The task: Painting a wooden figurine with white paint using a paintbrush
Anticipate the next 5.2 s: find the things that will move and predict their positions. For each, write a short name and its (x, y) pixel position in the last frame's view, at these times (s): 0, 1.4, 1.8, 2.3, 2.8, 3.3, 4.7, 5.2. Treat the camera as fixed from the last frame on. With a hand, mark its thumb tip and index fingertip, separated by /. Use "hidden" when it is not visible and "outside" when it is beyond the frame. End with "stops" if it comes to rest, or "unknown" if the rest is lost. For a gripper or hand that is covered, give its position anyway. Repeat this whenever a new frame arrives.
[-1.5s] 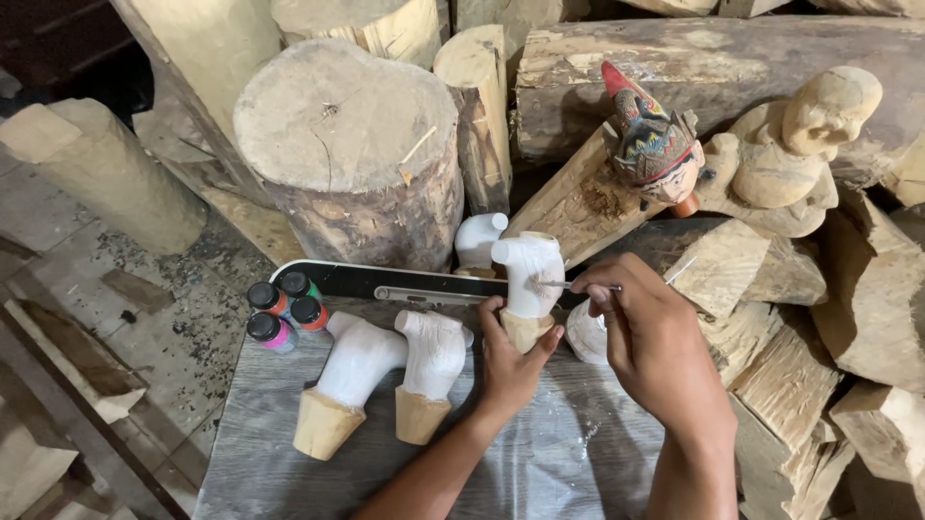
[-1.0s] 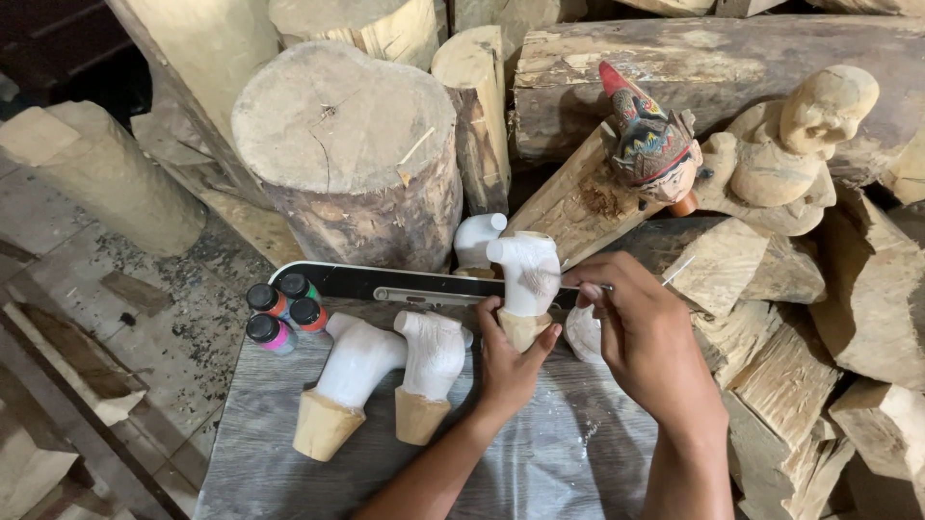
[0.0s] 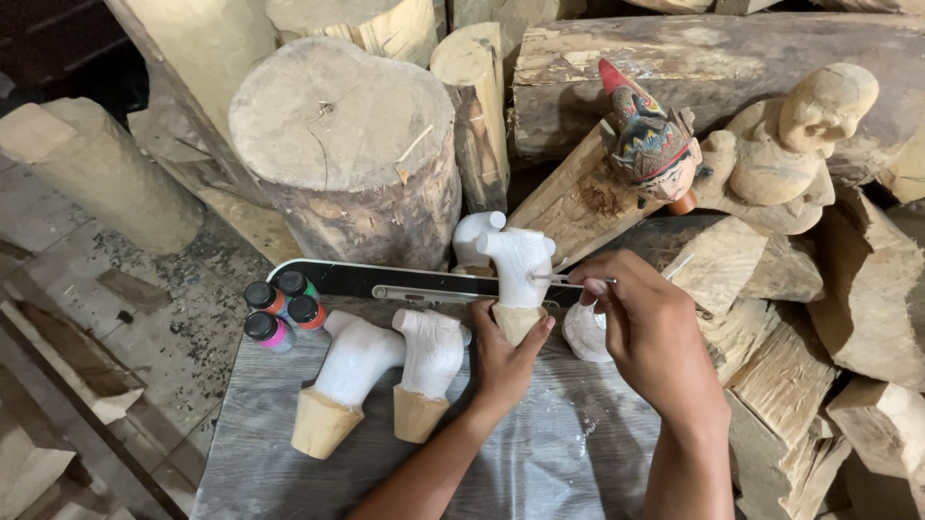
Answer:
thin paintbrush: (575, 279) (646, 293) (658, 287) (592, 276) (592, 271) (592, 287) (591, 264) (581, 280)
right hand: (597, 280)/(578, 290) (641, 304)/(632, 305) (655, 288)/(646, 296) (617, 284)/(597, 279) (611, 281)/(593, 273) (608, 290)/(595, 293) (606, 280)/(588, 267) (603, 280)/(588, 285)

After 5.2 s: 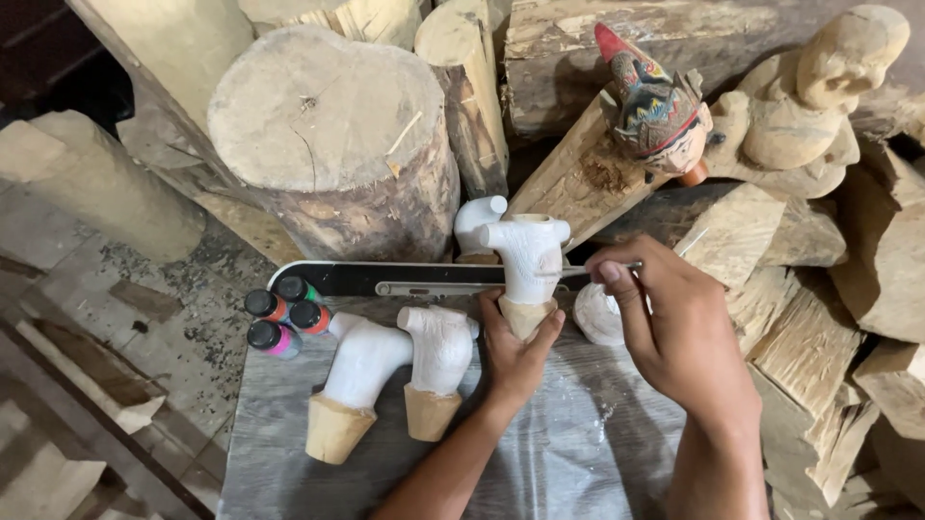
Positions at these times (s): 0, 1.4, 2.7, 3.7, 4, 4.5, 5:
thin paintbrush: (587, 269) (678, 259) (565, 262) (564, 263) (567, 270) (566, 262) (552, 250)
right hand: (609, 268)/(594, 273) (664, 250)/(673, 270) (581, 276)/(564, 263) (579, 272)/(562, 264) (572, 276)/(560, 269) (575, 273)/(563, 263) (570, 274)/(557, 254)

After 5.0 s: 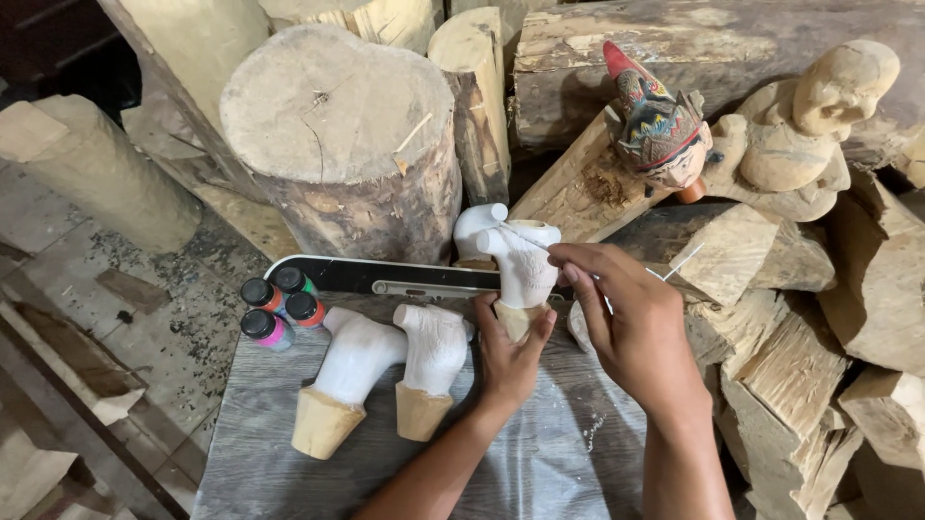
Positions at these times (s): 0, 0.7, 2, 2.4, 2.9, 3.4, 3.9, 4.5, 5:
thin paintbrush: (552, 251) (559, 275) (559, 276) (558, 270) (557, 272) (584, 272) (711, 279) (647, 293) (682, 269)
left hand: (549, 315)/(510, 299) (551, 313)/(507, 297) (550, 315)/(510, 297) (551, 314)/(509, 297) (552, 314)/(510, 295) (544, 307)/(506, 299) (536, 308)/(509, 305) stops
right hand: (570, 275)/(557, 256) (565, 283)/(551, 276) (563, 283)/(553, 276) (567, 281)/(554, 268) (562, 284)/(548, 273) (564, 265)/(585, 278) (679, 271)/(673, 268) (626, 303)/(625, 303) (673, 260)/(660, 261)

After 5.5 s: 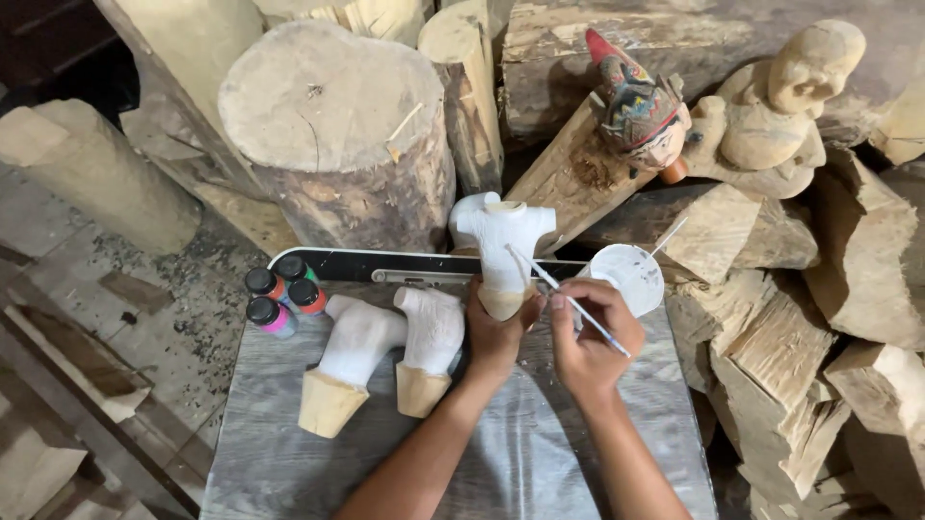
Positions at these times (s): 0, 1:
right hand: (559, 293)/(566, 292) (552, 301)/(547, 297)

